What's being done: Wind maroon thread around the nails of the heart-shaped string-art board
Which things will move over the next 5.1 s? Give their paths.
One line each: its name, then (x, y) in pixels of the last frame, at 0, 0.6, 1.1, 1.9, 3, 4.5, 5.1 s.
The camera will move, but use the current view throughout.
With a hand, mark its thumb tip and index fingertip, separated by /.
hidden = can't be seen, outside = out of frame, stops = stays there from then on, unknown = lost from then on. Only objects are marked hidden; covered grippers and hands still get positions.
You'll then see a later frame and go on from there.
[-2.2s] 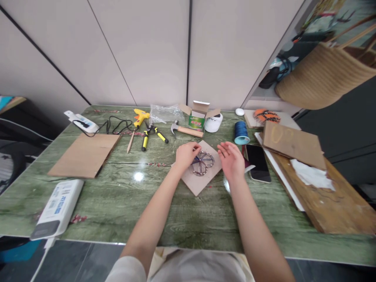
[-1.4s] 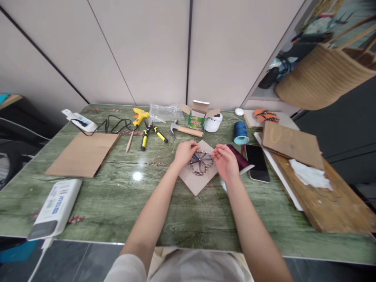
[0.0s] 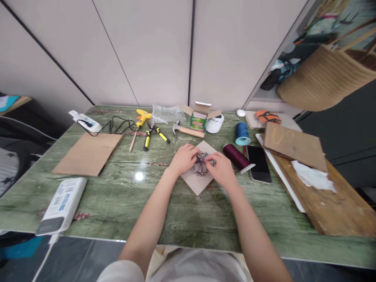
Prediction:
left hand: (195, 156)/(200, 156) (195, 156)/(200, 156) (195, 156)/(199, 157) (207, 160)/(205, 154) (200, 149)/(200, 150) (201, 155)/(201, 155) (201, 155)/(202, 155)
right hand: (209, 162)/(205, 161) (210, 161)/(207, 161) (205, 165)/(201, 166) (214, 156)/(209, 155) (218, 151)/(219, 147) (216, 153)/(211, 149) (212, 156)/(206, 151)

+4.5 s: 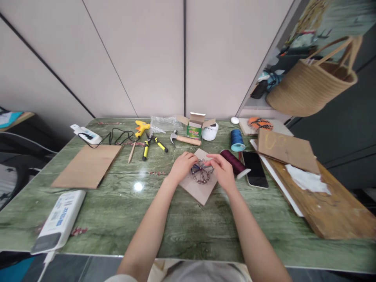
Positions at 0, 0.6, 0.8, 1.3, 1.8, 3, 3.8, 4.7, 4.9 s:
left hand: (197, 163)/(198, 163) (197, 164)/(198, 163) (202, 168)/(203, 164) (205, 168)/(205, 168) (205, 167)/(204, 166) (197, 157)/(198, 157) (193, 159)/(195, 159) (198, 166)/(201, 165) (197, 167)/(203, 165)
right hand: (211, 160)/(206, 157) (207, 163)/(202, 159) (209, 162)/(203, 158) (218, 157)/(212, 155) (223, 154)/(217, 153) (210, 158)/(209, 155) (216, 157)/(215, 154) (208, 163)/(205, 161) (208, 163)/(204, 161)

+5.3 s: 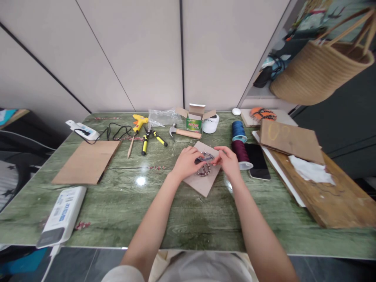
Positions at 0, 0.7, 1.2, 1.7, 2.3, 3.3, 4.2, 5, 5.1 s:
left hand: (206, 162)/(204, 159) (205, 156)/(205, 156) (200, 150)/(200, 150) (198, 149)/(199, 150) (196, 150)/(196, 151) (196, 157)/(198, 155) stops
right hand: (218, 150)/(215, 148) (223, 147)/(219, 146) (224, 148)/(225, 145) (222, 148)/(222, 145) (219, 149)/(219, 147) (206, 159)/(204, 162) (213, 157)/(210, 158) (213, 169)/(212, 173) (212, 170)/(212, 176)

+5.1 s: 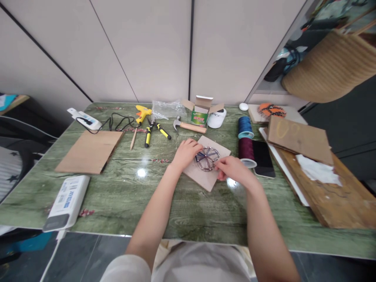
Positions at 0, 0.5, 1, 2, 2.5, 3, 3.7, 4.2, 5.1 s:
left hand: (202, 151)/(201, 150) (202, 152)/(202, 150) (202, 152)/(201, 150) (211, 154)/(211, 152) (206, 148)/(207, 149) (204, 145)/(205, 145) (199, 143)/(200, 144) (201, 150)/(201, 151) (199, 153)/(203, 153)
right hand: (216, 165)/(216, 171) (212, 168)/(216, 173) (219, 163)/(222, 168) (215, 152)/(218, 154) (221, 144)/(222, 151) (232, 145)/(229, 140) (229, 145)/(225, 143) (216, 154)/(214, 151) (214, 162)/(209, 162)

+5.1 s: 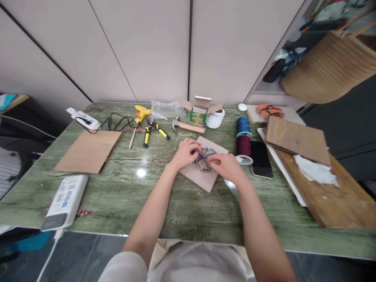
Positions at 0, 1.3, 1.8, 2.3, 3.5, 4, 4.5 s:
left hand: (197, 153)/(201, 153) (201, 144)/(201, 144) (198, 146)/(198, 146) (199, 151)/(201, 151) (195, 154)/(200, 154) (194, 152)/(200, 152) (209, 159)/(209, 158)
right hand: (212, 162)/(207, 163) (216, 147)/(215, 144) (217, 147)/(216, 144) (219, 148)/(218, 145) (210, 162)/(208, 165) (210, 162)/(211, 165) (212, 161)/(213, 163)

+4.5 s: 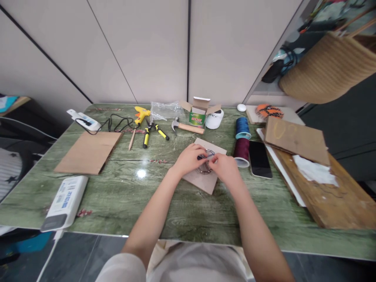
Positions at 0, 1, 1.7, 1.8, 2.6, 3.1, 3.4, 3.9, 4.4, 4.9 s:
left hand: (207, 159)/(208, 159) (204, 150)/(206, 150) (199, 152)/(201, 154) (200, 152)/(201, 154) (203, 156)/(201, 154) (210, 158)/(206, 152) (207, 154)/(206, 154) (204, 149)/(204, 150) (200, 144)/(200, 145) (195, 145)/(194, 146)
right hand: (211, 161)/(212, 164) (224, 147)/(220, 145) (209, 159)/(212, 166) (207, 160)/(211, 168) (210, 161)/(216, 166) (213, 154)/(214, 155) (209, 152)/(211, 152) (216, 149)/(216, 146) (221, 148)/(224, 141) (218, 150)/(215, 148)

